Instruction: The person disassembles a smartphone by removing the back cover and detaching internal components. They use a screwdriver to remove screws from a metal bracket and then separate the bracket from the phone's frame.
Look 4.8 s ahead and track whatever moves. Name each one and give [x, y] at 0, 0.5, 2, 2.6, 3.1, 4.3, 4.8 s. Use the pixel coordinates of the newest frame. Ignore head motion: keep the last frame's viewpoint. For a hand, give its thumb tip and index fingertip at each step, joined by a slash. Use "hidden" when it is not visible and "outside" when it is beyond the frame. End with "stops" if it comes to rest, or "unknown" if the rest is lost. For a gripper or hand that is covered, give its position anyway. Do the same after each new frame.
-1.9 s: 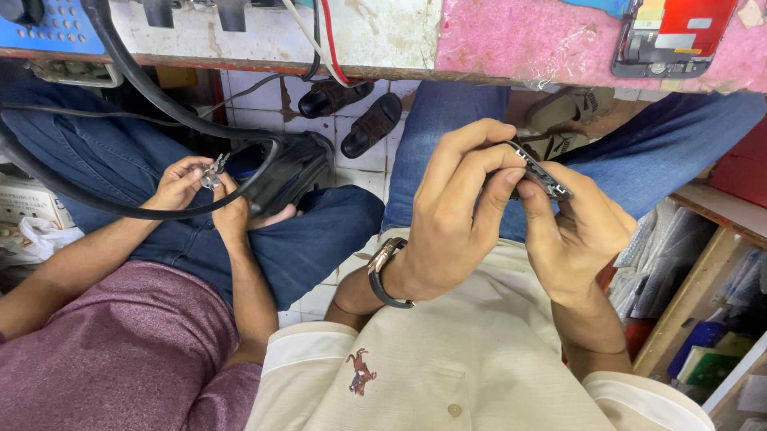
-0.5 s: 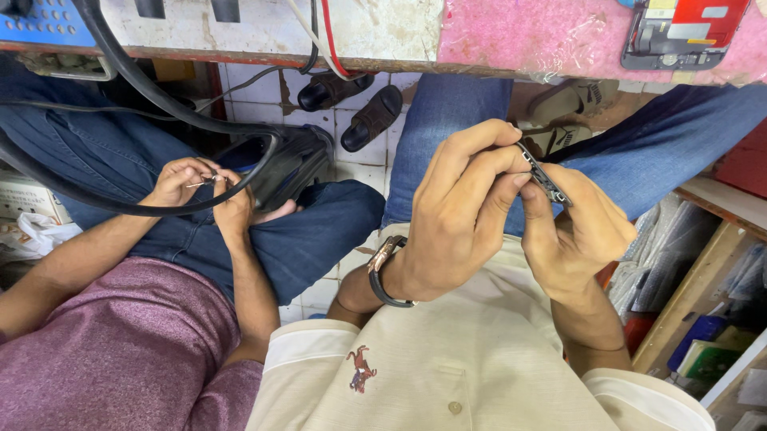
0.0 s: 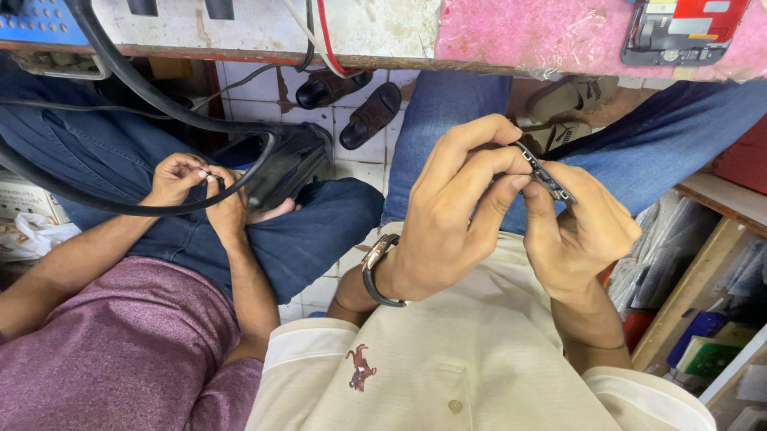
black phone screen assembly with metal backplate: [541, 174] [544, 172] [535, 189] [529, 196] [532, 207] [525, 211] [526, 214]
left hand: [524, 174]/[514, 163] [539, 188]/[525, 160] [538, 206]/[528, 191] [545, 206]/[530, 188] [532, 219]/[534, 195] [533, 224]/[540, 203] [528, 222]/[532, 206]
right hand: [527, 172]/[545, 162] [539, 178]/[555, 165] [545, 191]/[553, 179] [540, 197]/[554, 186] [535, 201]/[552, 196] [535, 211]/[550, 194] [531, 218]/[549, 201]

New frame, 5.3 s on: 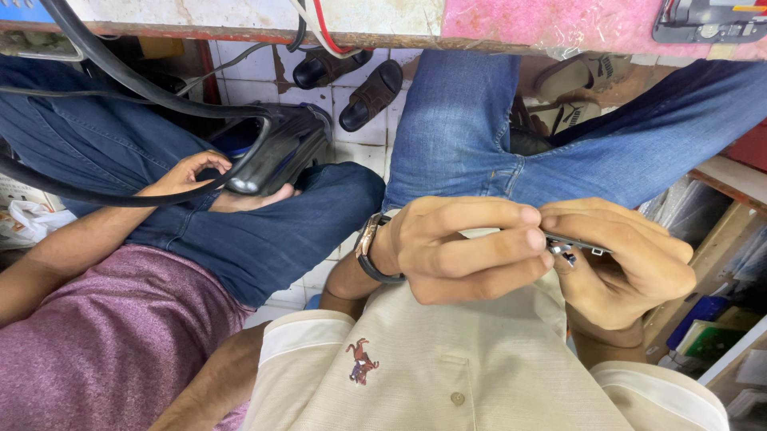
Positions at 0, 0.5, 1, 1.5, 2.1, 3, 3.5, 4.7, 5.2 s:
black phone screen assembly with metal backplate: [545, 239] [544, 233] [544, 224] [544, 240] [540, 218] [543, 210] [541, 210] [533, 219] [531, 236]
small black flex cable component: [563, 254] [572, 251] [574, 248] [574, 261] [570, 238] [566, 232] [567, 227] [564, 217] [558, 243]
left hand: [535, 235]/[545, 252] [555, 253]/[537, 233] [559, 263]/[540, 230] [551, 259]/[552, 260] [568, 235]/[549, 218] [549, 241]/[544, 214] [544, 239]/[538, 211] [523, 218]/[547, 198] [543, 245]/[547, 216]
right hand: [553, 231]/[560, 209] [554, 230]/[563, 211] [553, 227]/[571, 204] [565, 228]/[570, 216] [555, 216]/[570, 197] [552, 202]/[566, 188] [549, 206]/[565, 187] [539, 220]/[552, 202] [541, 238]/[553, 216]

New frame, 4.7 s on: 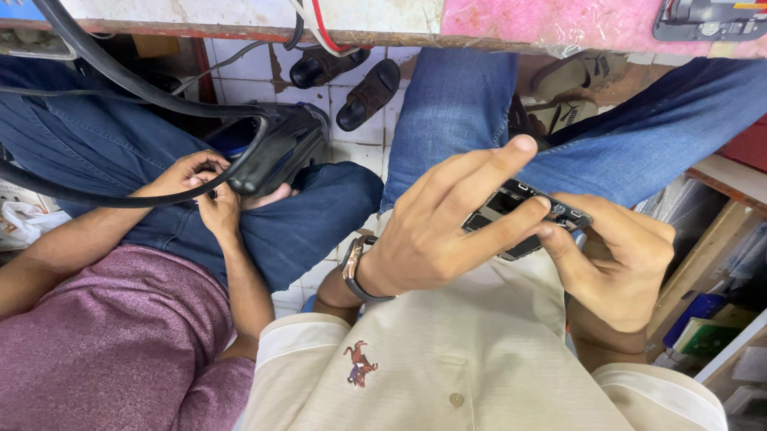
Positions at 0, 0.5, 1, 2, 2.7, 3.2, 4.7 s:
black phone screen assembly with metal backplate: [527, 218] [525, 234] [521, 247] [516, 239] [518, 241] [521, 239] [525, 238]
small black flex cable component: [558, 215] [552, 241] [541, 241] [537, 241] [536, 242] [539, 241] [533, 245]
left hand: [518, 216]/[540, 196] [537, 243]/[540, 214] [535, 253]/[520, 217] [531, 240]/[521, 217] [527, 246]/[520, 218] [525, 246]/[522, 222] [525, 240]/[515, 224]
right hand: [533, 219]/[547, 201] [536, 237]/[548, 214] [527, 245]/[533, 221] stops

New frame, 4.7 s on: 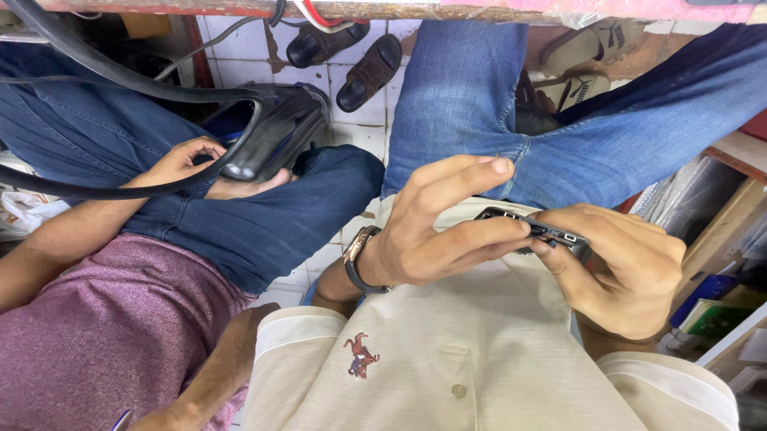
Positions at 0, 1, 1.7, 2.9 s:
black phone screen assembly with metal backplate: [533, 232] [547, 223] [543, 241] [573, 121]
small black flex cable component: [542, 239] [541, 252] [525, 250] [518, 225]
left hand: [534, 234]/[524, 218] [532, 236]/[525, 230] [514, 254]/[507, 232] [505, 234]/[501, 227]
right hand: [532, 236]/[544, 213] [544, 219]/[561, 201] [567, 227]/[569, 213] [615, 107]/[640, 71]

